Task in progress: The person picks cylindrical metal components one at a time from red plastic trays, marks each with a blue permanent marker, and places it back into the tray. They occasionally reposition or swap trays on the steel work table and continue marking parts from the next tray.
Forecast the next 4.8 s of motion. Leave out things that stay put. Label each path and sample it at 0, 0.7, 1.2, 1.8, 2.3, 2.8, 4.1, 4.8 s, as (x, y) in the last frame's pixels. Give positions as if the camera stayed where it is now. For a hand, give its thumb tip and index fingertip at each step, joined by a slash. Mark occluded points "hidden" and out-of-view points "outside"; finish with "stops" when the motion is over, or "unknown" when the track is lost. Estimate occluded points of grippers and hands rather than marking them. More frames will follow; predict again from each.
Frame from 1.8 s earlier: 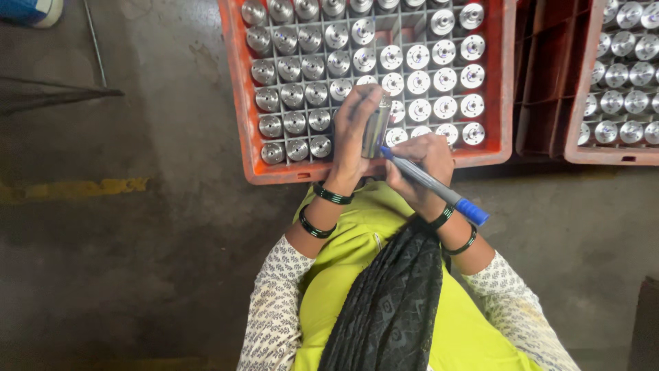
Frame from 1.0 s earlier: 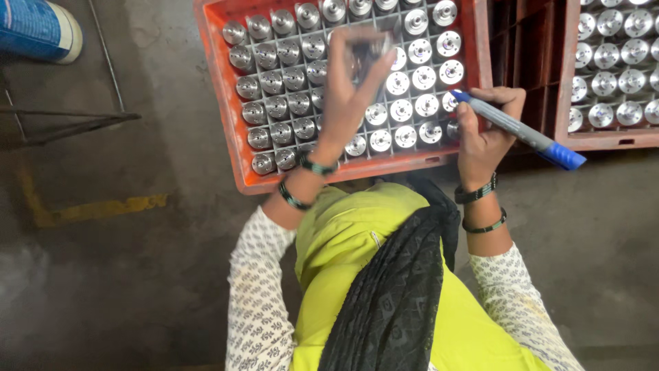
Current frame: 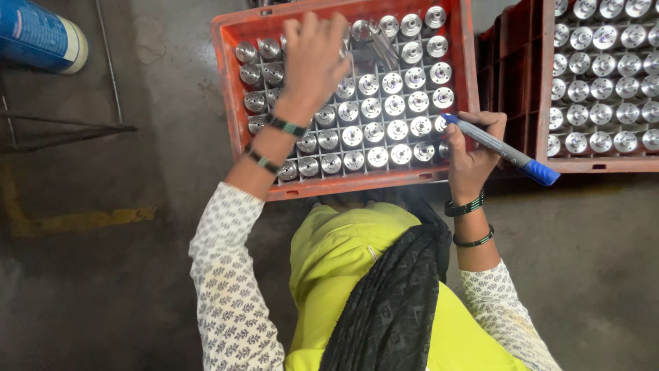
blue permanent marker: (501, 149) (437, 191) (405, 200) (410, 184) (414, 117) (417, 62) (453, 151) (413, 182)
shiny metal cylinder: hidden (351, 144) (355, 146) (349, 147) (354, 93) (374, 49) (359, 64) (359, 64)
shiny metal cylinder: (319, 71) (319, 71) (319, 71) (319, 71) (319, 71) (319, 71) (297, 101) (347, 151)
left hand: (351, 56)/(337, 24) (343, 117)/(352, 116) (356, 122)/(359, 119) (333, 116)/(351, 119) (362, 93)/(341, 74) (381, 59)/(366, 31) (275, 76)/(302, 65) (343, 128)/(354, 125)
right hand: (450, 124)/(468, 121) (391, 171)/(405, 161) (370, 171)/(376, 161) (371, 163)/(378, 153) unknown

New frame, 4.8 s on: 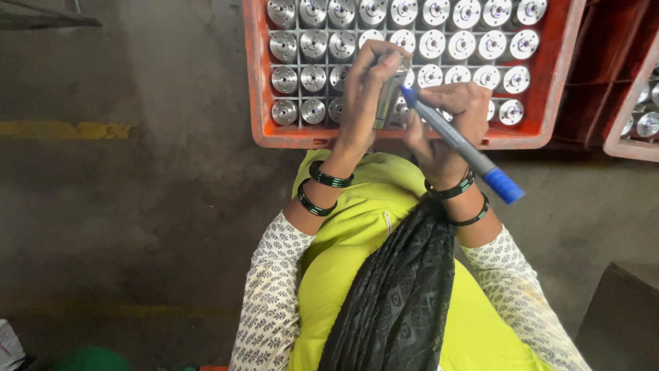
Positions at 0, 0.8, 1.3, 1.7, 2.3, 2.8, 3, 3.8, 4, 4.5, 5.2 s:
blue permanent marker: (460, 144) (439, 161) (522, 119) (520, 114) (519, 108) (529, 116) (482, 149) (443, 171) (463, 145) (519, 132) (507, 128)
shiny metal cylinder: (389, 93) (383, 92) outside outside stops
shiny metal cylinder: hidden hidden hidden hidden outside (382, 83) (381, 91) (379, 99) (380, 97) (368, 55) outside
left hand: (387, 60)/(399, 59) (362, 42)/(385, 50) outside outside outside (372, 47)/(387, 52) (376, 50)/(390, 55) (370, 57)/(386, 57) (362, 53)/(388, 61) (377, 34)/(369, 17) outside
right hand: (412, 117)/(426, 102) (399, 127)/(412, 113) (476, 82)/(495, 74) (474, 79)/(494, 71) (471, 77)/(490, 68) (477, 86)/(495, 78) (431, 119)/(448, 109) (403, 136)/(413, 124) (414, 118)/(429, 105) (467, 97)/(485, 94) (463, 93)/(479, 89)

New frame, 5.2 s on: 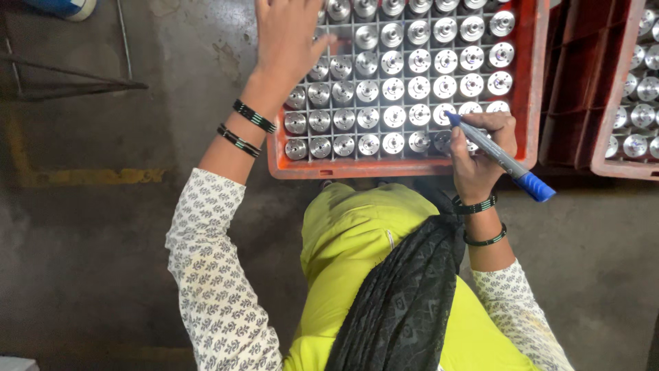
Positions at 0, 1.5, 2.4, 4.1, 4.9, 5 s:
blue permanent marker: (499, 156) (471, 172) (433, 186) (496, 142) (494, 149) (482, 160)
shiny metal cylinder: hidden (376, 128) (373, 131) (337, 40) stops
shiny metal cylinder: (291, 41) (291, 41) (291, 41) hidden (352, 110) (363, 121)
left hand: (332, 38)/outside (362, 94)/(381, 97) (363, 97)/(375, 99) (304, 43)/(292, 6) (338, 84)/(364, 84) (346, 92)/(376, 95)
right hand: (456, 126)/(469, 123) (431, 147)/(441, 138) (395, 158)/(404, 148) (449, 118)/(464, 113) (446, 124)/(461, 118) (432, 137)/(444, 129)

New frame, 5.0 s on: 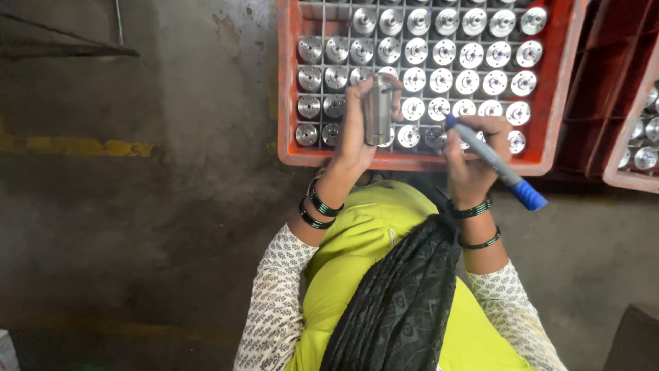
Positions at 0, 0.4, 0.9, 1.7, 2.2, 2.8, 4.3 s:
blue permanent marker: (495, 162) (452, 164) (438, 186) (481, 159) (481, 154) (478, 154) (445, 180)
shiny metal cylinder: (378, 110) (383, 122) (378, 125) (345, 15) (342, 17) stops
shiny metal cylinder: (310, 48) (310, 48) (310, 48) hidden hidden (305, 20) (386, 120)
left hand: (364, 78)/(394, 84) (383, 93)/(393, 91) (374, 87)/(389, 91) (364, 29)/outside unknown
right hand: (447, 133)/(461, 126) (408, 142)/(422, 130) (403, 153)/(412, 144) (438, 129)/(451, 122) (437, 124)/(451, 119) (435, 125)/(449, 119) (405, 147)/(414, 139)

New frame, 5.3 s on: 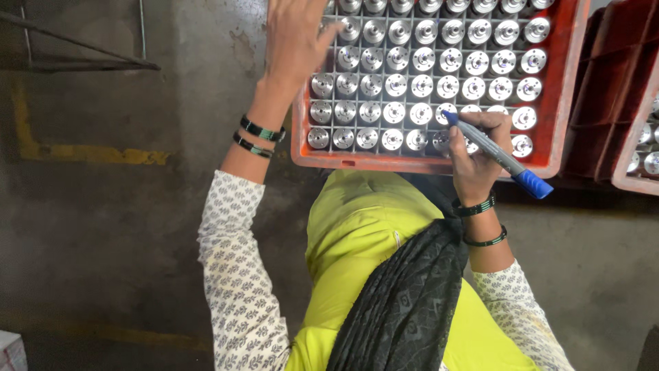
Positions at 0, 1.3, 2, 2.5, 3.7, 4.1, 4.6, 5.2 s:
blue permanent marker: (496, 154) (467, 183) (441, 192) (469, 179) (480, 163) (489, 169) (439, 192) (457, 170)
shiny metal cylinder: (347, 58) (392, 130) (390, 128) (383, 119) hidden (326, 58) stops
shiny metal cylinder: (372, 59) (372, 59) (372, 59) (372, 59) (377, 31) (393, 113) (397, 125) (399, 124)
right hand: (455, 126)/(469, 120) (423, 152)/(437, 140) (403, 156)/(415, 146) (420, 150)/(432, 141) (435, 134)/(449, 127) (435, 145)/(450, 138) (405, 157)/(418, 147) (413, 147)/(427, 136)

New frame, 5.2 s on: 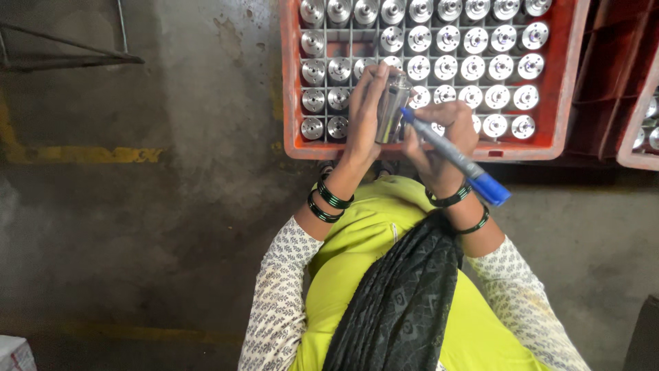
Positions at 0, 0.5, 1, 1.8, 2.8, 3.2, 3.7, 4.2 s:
blue permanent marker: (454, 156) (489, 144) (482, 144) (483, 150) (490, 157) (449, 158) (436, 177) (461, 166)
shiny metal cylinder: (391, 108) (338, 34) (337, 35) stops
shiny metal cylinder: (391, 40) (391, 40) (388, 58) (384, 82) (390, 95) (387, 108) stops
left hand: (378, 72)/(392, 78) (354, 51)/(338, 20) (394, 49)/(398, 8) (368, 60)/(398, 66) (379, 73)/(394, 66) (391, 80)/(392, 77) (388, 76)/(392, 75) (384, 72)/(385, 67)
right hand: (407, 133)/(421, 120) (439, 114)/(454, 108) (435, 114)/(447, 109) (434, 122)/(448, 113) (435, 129)/(451, 120) (406, 130)/(419, 121) (399, 141)/(411, 129) (413, 135)/(426, 125)

